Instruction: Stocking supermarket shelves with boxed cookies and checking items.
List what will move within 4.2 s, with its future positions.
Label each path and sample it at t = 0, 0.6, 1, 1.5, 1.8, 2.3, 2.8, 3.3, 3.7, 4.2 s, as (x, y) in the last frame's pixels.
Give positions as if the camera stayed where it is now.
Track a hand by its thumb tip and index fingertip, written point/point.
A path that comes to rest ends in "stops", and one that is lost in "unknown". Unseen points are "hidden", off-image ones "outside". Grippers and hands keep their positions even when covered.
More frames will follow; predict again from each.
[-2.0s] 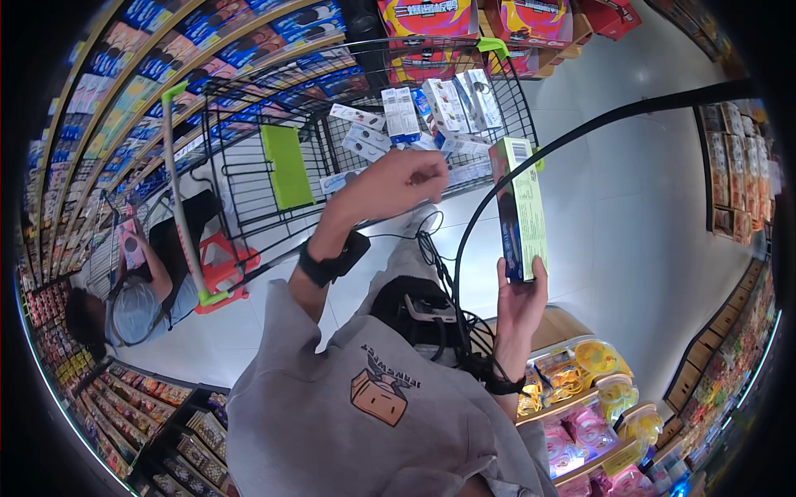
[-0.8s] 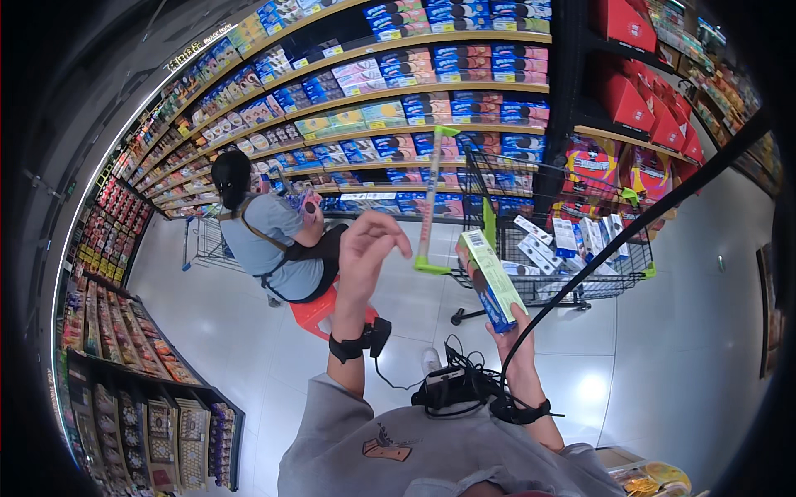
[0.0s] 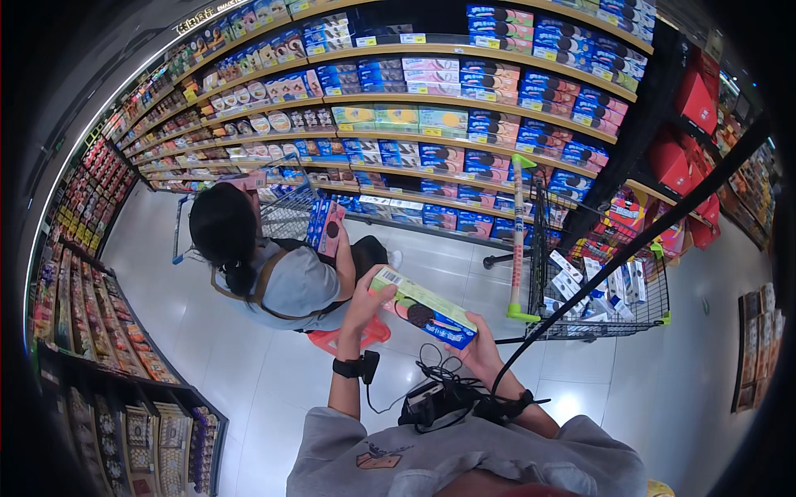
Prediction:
blue, green and pink Oreo box: (423, 308) (446, 238) (445, 146) (458, 80) (455, 58) (438, 85) (464, 100) (465, 89) (464, 89) (470, 81)
left hand: (396, 284)/(393, 270) (423, 213)/(420, 200) (410, 115)/(409, 122) (427, 73)/(431, 76) (426, 50)/(427, 50) (423, 65)/(441, 71) (452, 106)/(458, 102) (448, 100)/(451, 93) (451, 99)/(452, 89) (453, 97)/(453, 87)
right hand: (468, 310)/(449, 309) (490, 243)/(469, 245) (517, 211)/(500, 205) (529, 202)/(523, 195) (523, 184)/(515, 181) (487, 130)/(478, 134) (453, 118)/(462, 115) (445, 118)/(460, 108) (449, 115)/(461, 107) (465, 116)/(470, 115)

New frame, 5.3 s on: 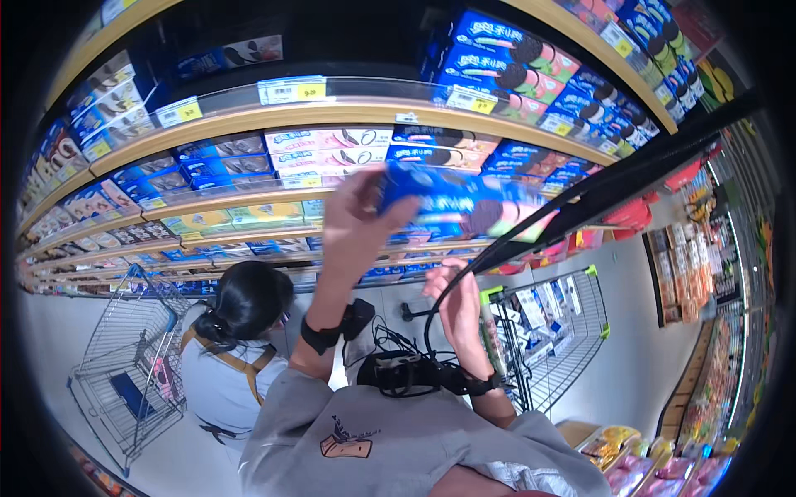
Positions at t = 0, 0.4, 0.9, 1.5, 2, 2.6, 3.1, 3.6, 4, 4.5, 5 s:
blue, green and pink Oreo box: (460, 205) (310, 51) (360, 8) (399, 9) (419, 26) hidden hidden hidden hidden hidden hidden
black shopping cart with green trim: (547, 333) (547, 333) (547, 333) (547, 333) (547, 333) (547, 333) (547, 333) (547, 349) (554, 356) (547, 349) (535, 339)
left hand: (414, 199)/(398, 170) (251, 53)/(225, 46) (336, 2)/outside outside (426, 10)/(421, 0) outside (567, 270)/(582, 234) (495, 435)/(517, 423) (513, 448)/(503, 420) (491, 451)/(486, 445) (473, 448)/(470, 442)
right hand: (469, 270)/(446, 258) (461, 263)/(437, 262) (443, 275)/(415, 279) (440, 274)/(411, 278) (446, 278)/(420, 279) (446, 283)/(423, 285) (465, 359)/(455, 358) (543, 463)/(536, 464) (578, 455)/(573, 455) (616, 404)/(611, 406) (626, 380)/(623, 384)

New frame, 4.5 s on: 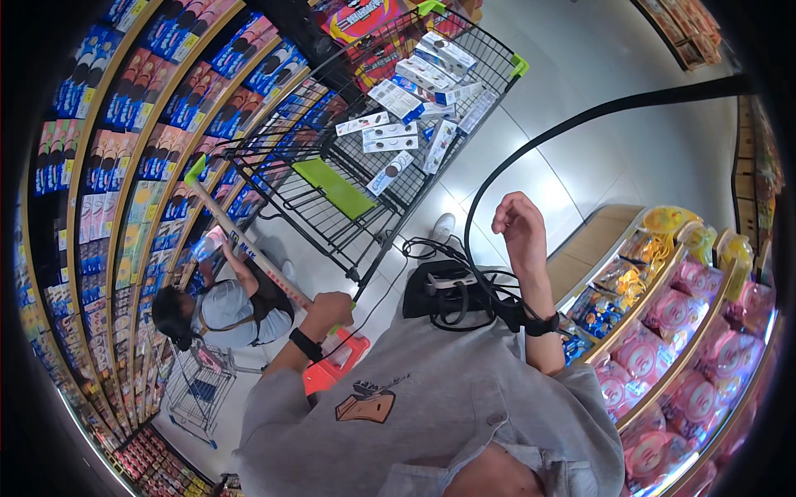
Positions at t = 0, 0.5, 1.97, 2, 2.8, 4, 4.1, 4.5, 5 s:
black shopping cart with green trim: (367, 149) (373, 141) (406, 123) stops
blue and white strawberry Oreo Thins box: (439, 147) (439, 147) (444, 127) (444, 126) (564, 64) (587, 73) (585, 73) (577, 71) (576, 75)
left hand: (341, 317)/(341, 309) (326, 316)/(321, 310) (444, 138)/(434, 125) (445, 138)/(435, 124) (532, 60)/(524, 58) (570, 120)/(542, 150) (567, 123)/(540, 152) (561, 130)/(541, 159) (570, 135)/(561, 162)
right hand: (518, 196)/(505, 202) (542, 133)/(536, 144) (574, 115)/(572, 120) (574, 113)/(572, 118) (563, 64)/(553, 51) (580, 62)/(577, 58) (577, 62)/(574, 58) (570, 61)/(566, 56) (569, 66)/(563, 62)

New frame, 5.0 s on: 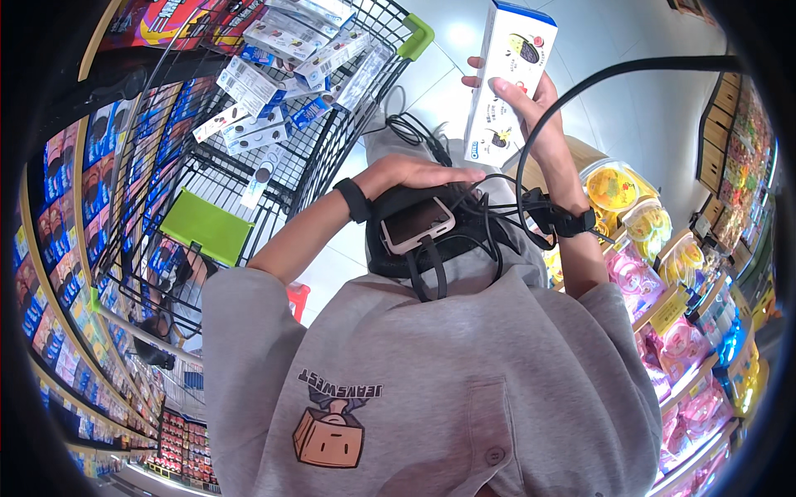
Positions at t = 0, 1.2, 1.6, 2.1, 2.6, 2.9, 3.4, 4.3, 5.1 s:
blue and white strawberry Oreo Thins box: (510, 84) (550, 115) (551, 111) (551, 106) (550, 99) (545, 92) (531, 60) (402, 31) (439, 12)
left hand: (478, 174)/(466, 185) (494, 184)/(472, 197) (498, 183)/(474, 212) (515, 179)/(486, 208) (516, 170)/(483, 206) (508, 165)/(467, 195) (288, 41)/(305, 54) (339, 33)/(368, 20) (303, 112)/(294, 107)
right hand: (495, 78)/(488, 52) (541, 105)/(528, 71) (543, 107)/(533, 74) (549, 98)/(534, 68) (545, 89)/(533, 63) (538, 77)/(527, 56) (547, 44)/(522, 28) (466, 12)/outside (499, 25)/(495, 23)

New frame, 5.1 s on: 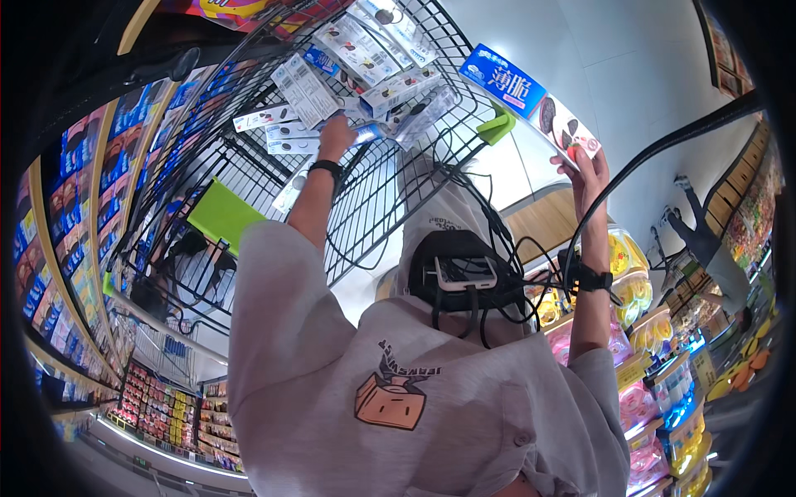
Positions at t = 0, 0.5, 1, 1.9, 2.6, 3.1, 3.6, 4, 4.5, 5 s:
blue and white strawberry Oreo Thins box: (531, 106) (519, 126) (505, 143) (484, 299) (485, 284) (484, 279) (474, 204) (497, 185) (506, 168) (503, 160)
blue and white strawberry Oreo Thins box: (366, 133) (376, 134) (387, 181) (494, 337) (499, 329) (499, 328) (477, 256) (484, 231) (491, 213) (490, 203)
left hand: (354, 128)/(346, 119) (372, 148)/(368, 129) (344, 213)/(336, 189) (475, 334)/(431, 314) (425, 300)/(431, 282) (423, 308)/(428, 288) (333, 162)/(326, 156) (369, 65)/(349, 72) (390, 68)/(355, 70) (373, 60)/(379, 59)
right hand: (579, 146)/(574, 134) (573, 159)/(567, 148) (569, 178)/(557, 146) (528, 282)/(513, 257) (533, 279)/(534, 249) (542, 259)/(536, 231) (533, 195)/(530, 171) (549, 187)/(552, 169) (567, 180)/(564, 163) (564, 180)/(559, 165)

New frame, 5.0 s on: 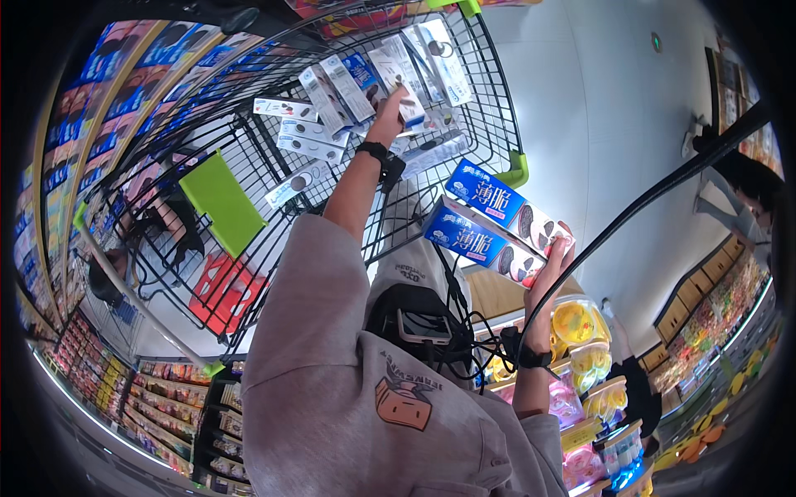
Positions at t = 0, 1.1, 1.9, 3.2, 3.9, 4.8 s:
blue and white strawberry Oreo Thins box: (507, 209) (512, 289) (537, 240) (517, 223) (509, 229) (477, 332)
blue and white strawberry Oreo Thins box: (486, 247) (470, 322) (487, 279) (470, 267) (468, 265) (420, 359)
blue and white vanilla Oreo Thins box: (398, 80) (416, 343) (336, 131) (437, 116) (437, 116) hidden
blue and white strawberry Oreo Thins box: (366, 81) hidden hidden (357, 86) (367, 93) (404, 320)
left hand: (405, 86)/(409, 86) (429, 334)/(415, 302) (344, 128)/(346, 130) (388, 107)/(355, 100) (382, 113)/(356, 109) (433, 348)/(434, 318)
right hand: (561, 236)/(558, 222) (549, 312)/(545, 294) (573, 284)/(569, 263) (558, 281)/(553, 270) (545, 278)/(541, 267) (494, 358)/(509, 332)

